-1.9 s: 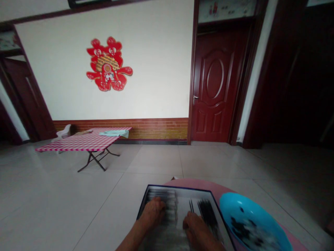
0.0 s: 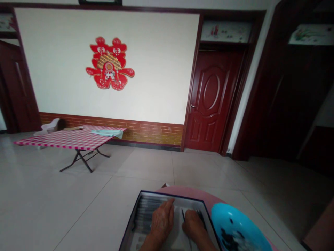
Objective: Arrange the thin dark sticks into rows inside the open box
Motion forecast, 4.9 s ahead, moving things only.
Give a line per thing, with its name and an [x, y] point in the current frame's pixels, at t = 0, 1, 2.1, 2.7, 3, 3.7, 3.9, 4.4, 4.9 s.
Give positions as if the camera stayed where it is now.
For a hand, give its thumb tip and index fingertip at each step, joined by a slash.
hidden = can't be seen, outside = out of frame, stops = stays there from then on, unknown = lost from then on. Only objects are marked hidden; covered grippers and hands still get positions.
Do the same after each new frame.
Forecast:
clear pen barrel: [170, 204] [172, 205] [180, 210] [176, 208] [176, 208] [178, 209] [175, 210] [179, 210] [178, 212]
small black pen tip: hidden hidden hidden hidden hidden [218, 202] [194, 200] [183, 210] [182, 213]
left hand: [171, 207]/[174, 200] [174, 209]/[177, 208] [179, 216]/[182, 208] [177, 214]/[180, 209] [177, 215]/[180, 209] [178, 216]/[181, 209] [177, 213]/[180, 209] [177, 213]/[180, 212] [177, 216]/[181, 215]

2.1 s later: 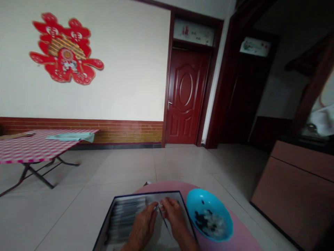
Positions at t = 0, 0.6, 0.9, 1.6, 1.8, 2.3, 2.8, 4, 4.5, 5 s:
small black pen tip: hidden hidden hidden [192, 189] [170, 194] [160, 205] [159, 208] hidden hidden hidden
left hand: [156, 212]/[159, 204] [154, 212]/[157, 205] [154, 212]/[157, 205] [155, 213]/[158, 205] [154, 210]/[157, 206] [153, 210]/[157, 208] [154, 213]/[158, 211] [154, 214]/[156, 216] stops
right hand: [163, 199]/[161, 203] [192, 200]/[187, 199] [209, 199]/[204, 199] [193, 191]/[189, 189] [171, 194]/[169, 191] [161, 206]/[159, 204] [160, 211]/[158, 211] [159, 208]/[160, 218] stops

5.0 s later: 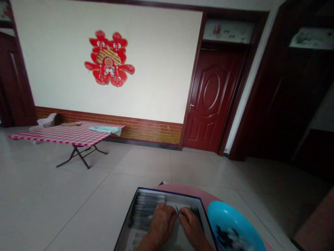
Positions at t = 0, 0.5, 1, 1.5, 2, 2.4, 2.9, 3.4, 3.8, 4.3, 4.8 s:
clear pen barrel: [175, 212] [175, 214] [175, 213] [175, 212] [168, 194] [168, 198] [169, 204] [169, 204] [172, 209] [174, 210] [176, 211]
small translucent pen cap: hidden hidden hidden hidden hidden hidden hidden hidden [210, 203] [184, 206] [183, 207]
left hand: [172, 215]/[174, 217] [173, 216]/[174, 218] [173, 215]/[175, 217] [175, 215]/[177, 216] [173, 203]/[170, 197] [171, 203]/[169, 193] [172, 211]/[175, 205] [177, 215]/[178, 212] [177, 214]/[179, 210] unknown
right hand: [179, 211]/[179, 218] [179, 212]/[180, 221] [179, 212]/[179, 220] [179, 211]/[181, 223] [175, 213]/[172, 225] [180, 220]/[175, 224] [240, 225]/[233, 224] [234, 238]/[229, 235] [210, 204]/[207, 201] [185, 206]/[185, 203] [183, 208]/[183, 204]

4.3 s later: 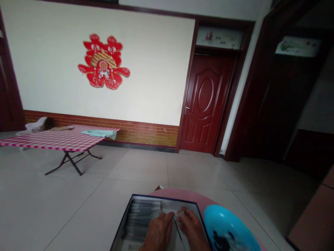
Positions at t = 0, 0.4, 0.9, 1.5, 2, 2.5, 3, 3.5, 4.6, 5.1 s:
clear pen barrel: [170, 217] [171, 218] [171, 222] [172, 225] [172, 224] [157, 211] hidden hidden hidden hidden
clear pen barrel: hidden hidden hidden hidden hidden hidden hidden hidden [152, 221] [155, 192]
right hand: [181, 213]/[181, 209] [179, 215]/[179, 210] [178, 215]/[176, 210] [176, 217]/[175, 221] [177, 218]/[177, 225] [183, 210]/[181, 207] [178, 215]/[177, 213] [170, 243]/[163, 246] [175, 232]/[170, 238] [177, 223]/[172, 223]

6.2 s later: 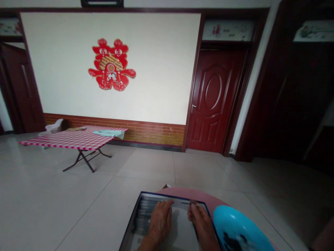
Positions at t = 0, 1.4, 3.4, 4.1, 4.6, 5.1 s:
thin dark pen refill: [185, 204] [183, 211] hidden hidden hidden hidden
clear pen barrel: [170, 204] [176, 214] [177, 213] [176, 211] [178, 213] [178, 216]
small black pen tip: hidden hidden hidden [193, 205] [184, 212] [182, 216]
left hand: [168, 209]/[174, 202] [177, 216]/[180, 216] [178, 219]/[183, 214] [177, 216]/[179, 211] [178, 217]/[181, 214] [178, 219]/[182, 218]
right hand: [192, 205]/[189, 203] [190, 207]/[188, 210] [246, 237]/[244, 237] [195, 205]/[191, 202] [185, 212]/[182, 211] [183, 215]/[180, 216]

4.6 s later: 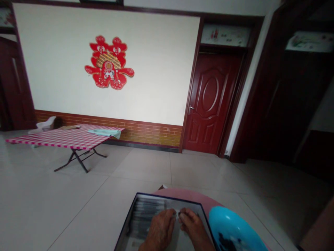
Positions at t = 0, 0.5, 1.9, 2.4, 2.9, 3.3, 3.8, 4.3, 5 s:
clear pen barrel: [174, 214] [173, 217] [173, 220] [174, 221] [175, 222] [173, 223] [174, 223] [174, 222] [172, 213]
left hand: [173, 218]/[177, 215] [173, 221]/[177, 219] [172, 222]/[175, 223] [173, 223]/[175, 225] [172, 225]/[175, 227] [173, 225]/[175, 227] [173, 224]/[175, 229] [175, 225]/[176, 229] [170, 215]/[171, 221]
right hand: [180, 213]/[178, 212] [178, 216]/[176, 217] [179, 218]/[177, 224] [179, 218]/[177, 227] unknown

